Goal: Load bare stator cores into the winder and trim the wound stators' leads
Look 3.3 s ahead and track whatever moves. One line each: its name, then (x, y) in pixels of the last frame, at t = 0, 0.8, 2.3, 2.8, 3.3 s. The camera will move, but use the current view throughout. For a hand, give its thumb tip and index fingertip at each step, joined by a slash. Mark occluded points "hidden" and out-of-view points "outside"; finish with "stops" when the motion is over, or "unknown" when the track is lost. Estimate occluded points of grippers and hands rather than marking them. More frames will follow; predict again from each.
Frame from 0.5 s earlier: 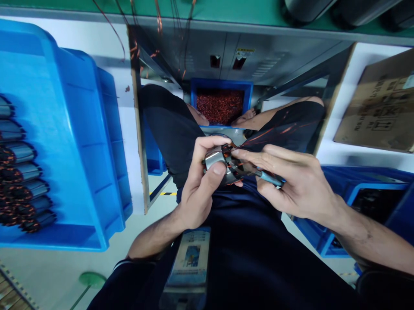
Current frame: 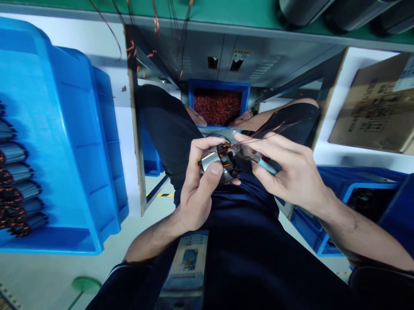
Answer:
wire cutters with light blue handles: (257, 159) (252, 161) (228, 151) (219, 155) (254, 143)
copper-wound stator: (219, 164) (226, 163) (1, 75) outside outside
left hand: (201, 161)/(204, 143) (199, 141)/(198, 151) outside outside unknown
right hand: (235, 160)/(216, 137) (234, 162)/(210, 134) (213, 159)/(203, 148) (201, 161)/(191, 150) (227, 157)/(219, 146)

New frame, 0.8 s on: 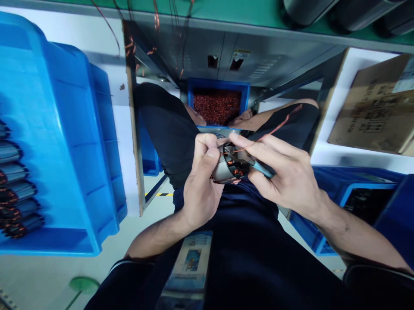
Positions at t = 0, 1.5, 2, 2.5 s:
wire cutters with light blue handles: (254, 162) (229, 152) (220, 155) (255, 144)
copper-wound stator: (228, 164) outside outside outside
left hand: (201, 141)/(199, 151) outside unknown
right hand: (235, 162)/(212, 134) (213, 159)/(203, 148) (201, 161)/(191, 150) (228, 157)/(220, 147)

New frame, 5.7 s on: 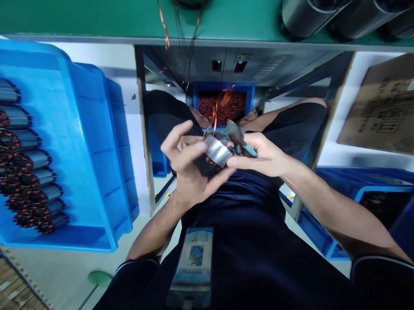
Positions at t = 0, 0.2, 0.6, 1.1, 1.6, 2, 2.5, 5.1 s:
wire cutters with light blue handles: (240, 141) (252, 166) (263, 169) (259, 178) (264, 170) (263, 171) (272, 164) hidden
copper-wound stator: (218, 152) (220, 163) (213, 159) (216, 165) (225, 174) (227, 175) (232, 180) (63, 86)
left hand: (216, 173)/(187, 143) (195, 162)/(207, 139) (195, 164)/(199, 136) (204, 179)/(201, 140) (225, 195)/(212, 149) (226, 195)/(215, 153) (229, 202)/(213, 163) (21, 98)/(8, 74)
right hand: (208, 166)/(208, 158) (216, 185)/(217, 174) (243, 169)/(217, 147) (241, 177)/(215, 157) (240, 172)/(219, 141) (239, 181)/(224, 142) (239, 174)/(231, 142) unknown

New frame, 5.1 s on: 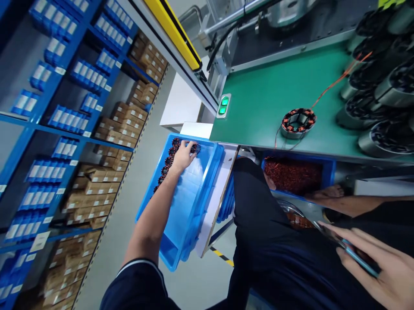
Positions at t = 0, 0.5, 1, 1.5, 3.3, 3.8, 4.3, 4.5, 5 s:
wire cutters with light blue handles: hidden (339, 247) (378, 279) (408, 276) (353, 270) (351, 263) (300, 193) (302, 190) (346, 235)
copper-wound stator: (193, 149) (187, 147) (181, 145) stops
copper-wound stator: (298, 123) (298, 123) (300, 130) (302, 248) hidden hidden (276, 185) (271, 187) (295, 229)
left hand: (178, 152)/(179, 143) (191, 140)/(185, 128) (298, 141)/(281, 120) (316, 258)/(315, 230) unknown

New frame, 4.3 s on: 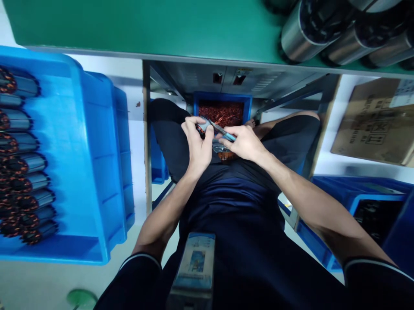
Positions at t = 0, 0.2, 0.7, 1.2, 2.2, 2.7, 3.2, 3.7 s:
wire cutters with light blue handles: (221, 131) (222, 127) (253, 162) (268, 181) (272, 181) (273, 171) (275, 174) (246, 147)
copper-wound stator: (204, 128) (200, 132) (218, 165) (218, 167) (231, 171) (231, 172) (238, 188) (187, 165)
left hand: (197, 124)/(186, 124) (190, 127)/(181, 128) (191, 186)/(191, 139) (208, 185)/(207, 142) (219, 177)/(221, 144) (216, 178)/(216, 146) (230, 206)/(224, 171) (153, 173)/(156, 151)
right hand: (203, 141)/(200, 140) (198, 136)/(197, 135) (209, 188)/(214, 175) (246, 180)/(219, 158) (251, 177)/(225, 151) (253, 169)/(230, 141) (246, 176)/(226, 146) (220, 153)/(210, 136)

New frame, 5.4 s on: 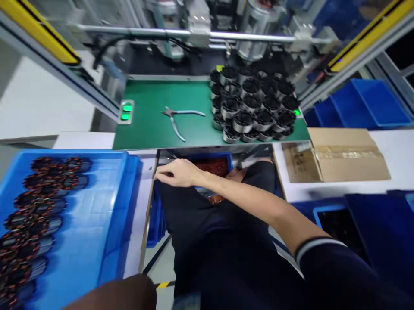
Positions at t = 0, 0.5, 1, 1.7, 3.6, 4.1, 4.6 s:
right hand: (146, 172)/(143, 177) (174, 172)/(174, 168) unknown

